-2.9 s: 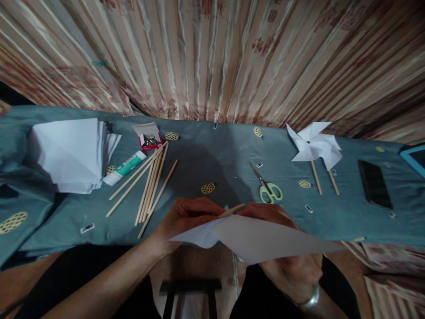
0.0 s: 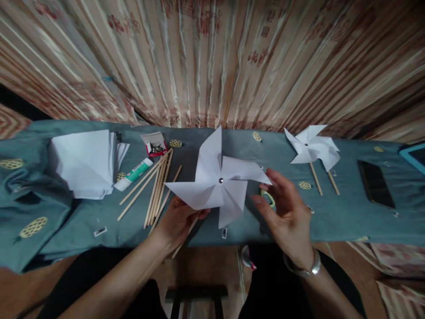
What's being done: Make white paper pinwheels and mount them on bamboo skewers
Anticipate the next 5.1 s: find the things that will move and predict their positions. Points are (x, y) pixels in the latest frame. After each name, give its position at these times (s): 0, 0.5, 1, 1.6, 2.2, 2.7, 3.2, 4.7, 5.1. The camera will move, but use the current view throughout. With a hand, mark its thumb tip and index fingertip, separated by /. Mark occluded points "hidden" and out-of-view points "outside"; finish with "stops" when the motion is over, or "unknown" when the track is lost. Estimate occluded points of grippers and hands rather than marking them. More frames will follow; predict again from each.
white paper pinwheel on a bamboo skewer: (221, 181) (216, 176) (227, 190) (236, 208) (241, 217) (235, 204) (231, 204) (239, 179) (230, 163)
left hand: (212, 205)/(206, 197) (208, 200)/(202, 189) (218, 209)/(216, 201) (220, 215)/(225, 208) (220, 219)/(225, 211) (220, 214)/(223, 212) (219, 210)/(224, 213) (220, 215)/(222, 211) (216, 204)/(216, 197)
right hand: (253, 197)/(266, 172) (250, 192)/(243, 185) (233, 190)/(235, 189) (239, 201)/(237, 194) (242, 198)/(240, 210) (234, 201)/(236, 192) (231, 198)/(228, 190) (247, 178)/(246, 179) (245, 181)/(240, 180)

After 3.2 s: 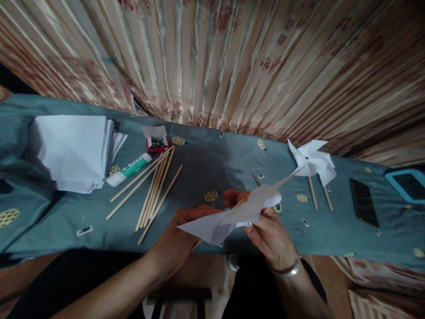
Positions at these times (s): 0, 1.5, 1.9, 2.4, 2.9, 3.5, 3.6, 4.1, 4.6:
white paper pinwheel on a bamboo skewer: (239, 215) (245, 187) (238, 170) (237, 166) (240, 169) (237, 168) stops
left hand: (229, 223)/(231, 224) (221, 223)/(222, 218) (219, 211)/(218, 204) (220, 210)/(216, 204) (223, 214)/(219, 207) (222, 210)/(219, 202) (222, 210)/(220, 203) (221, 211)/(218, 208) (224, 214)/(221, 206)
right hand: (239, 209)/(235, 198) (257, 189)/(254, 188) (255, 192)/(247, 189) (252, 197)/(243, 204) (263, 190)/(260, 182) (253, 200)/(247, 199) (251, 203)/(244, 201) (243, 209)/(235, 215) (282, 186)/(277, 184)

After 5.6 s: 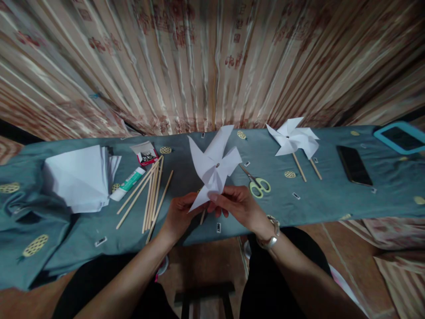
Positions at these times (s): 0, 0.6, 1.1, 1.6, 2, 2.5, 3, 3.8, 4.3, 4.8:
white paper pinwheel on a bamboo skewer: (216, 167) (217, 164) (216, 164) (216, 166) (213, 162) (221, 167) (216, 164) (215, 164) (204, 157) (186, 157)
left hand: (210, 203)/(208, 207) (212, 206)/(208, 200) (209, 204)/(209, 197) (210, 204)/(212, 199) (209, 203)/(209, 200) (214, 210)/(212, 204) (211, 205)/(210, 197) (211, 204)/(212, 202) (208, 202)/(209, 196) (207, 199)/(206, 192)
right hand: (209, 197)/(209, 207) (246, 171)/(247, 160) (232, 183)/(232, 181) (217, 194)/(220, 198) (221, 199)/(221, 207) (242, 172)/(243, 163) (233, 181)/(235, 181) (214, 196)/(215, 201) (207, 201)/(210, 203) (207, 211)/(207, 215)

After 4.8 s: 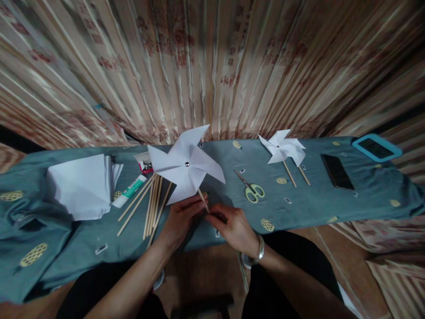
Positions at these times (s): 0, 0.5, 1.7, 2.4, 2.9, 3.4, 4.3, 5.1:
white paper pinwheel on a bamboo skewer: (187, 165) (273, 129) (272, 149) stops
square white paper sheet: (80, 184) (80, 184) (80, 184) (80, 184) (80, 184) (80, 189) (153, 192) (217, 217)
left hand: (208, 203)/(206, 197) (207, 204)/(205, 198) (205, 212)/(206, 206) (185, 225)/(192, 221) (205, 261)/(209, 247) (208, 265)/(211, 248) (198, 246)/(206, 242) (197, 232)/(204, 229)
right hand: (207, 216)/(207, 219) (275, 173)/(274, 175) (279, 179)/(285, 177) outside (66, 231)/(74, 223) (85, 218)/(92, 215) (176, 205)/(170, 201) (240, 239)/(234, 232)

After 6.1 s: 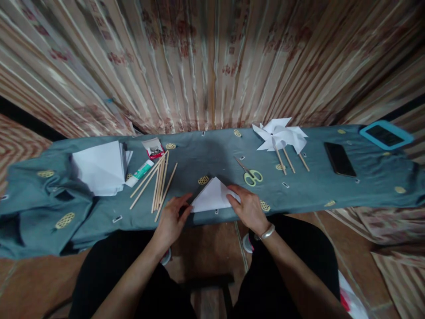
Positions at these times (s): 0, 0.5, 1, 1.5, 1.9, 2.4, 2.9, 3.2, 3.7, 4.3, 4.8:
square white paper sheet: (212, 196) (211, 197) (210, 197) (210, 197) (211, 195) (210, 196) (210, 196) (214, 198) (215, 198) (225, 190) (211, 202)
left hand: (189, 205)/(192, 195) (191, 206)/(193, 196) (191, 208)/(192, 198) (191, 208)/(192, 198) (208, 218)/(213, 205) (214, 229)/(218, 208) (212, 229)/(217, 208) (194, 231)/(202, 211) (189, 233)/(190, 213) (233, 217)/(249, 203) (203, 221)/(210, 219)
right hand: (228, 194)/(226, 188) (224, 189)/(223, 183) (223, 189)/(221, 184) (223, 188)/(220, 184) (222, 190)/(219, 184) (223, 189)/(220, 184) (218, 199)/(223, 184) (234, 200)/(237, 184) (236, 203)/(236, 197) (242, 215)/(233, 212) (230, 211)/(217, 205)

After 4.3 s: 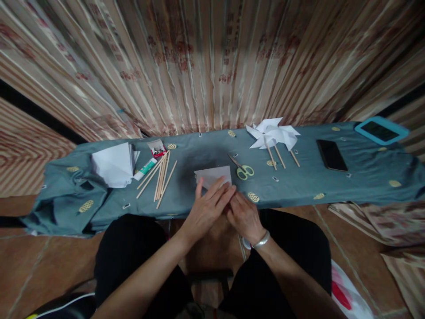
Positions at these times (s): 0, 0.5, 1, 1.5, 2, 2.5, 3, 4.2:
square white paper sheet: (214, 180) (204, 193) (201, 188) stops
left hand: (219, 202)/(233, 191) (196, 208)/(203, 207) (189, 201)/(193, 201) (193, 195)/(196, 183) (206, 209)/(205, 190) (208, 212)/(206, 192) (208, 212)/(206, 193) (181, 211)/(175, 190)
right hand: (229, 202)/(222, 200) (221, 201)/(209, 195) (216, 196)/(213, 198) (214, 186)/(212, 185) (214, 183)/(212, 182) (214, 183)/(212, 182) (209, 188)/(212, 179) (222, 196)/(221, 190)

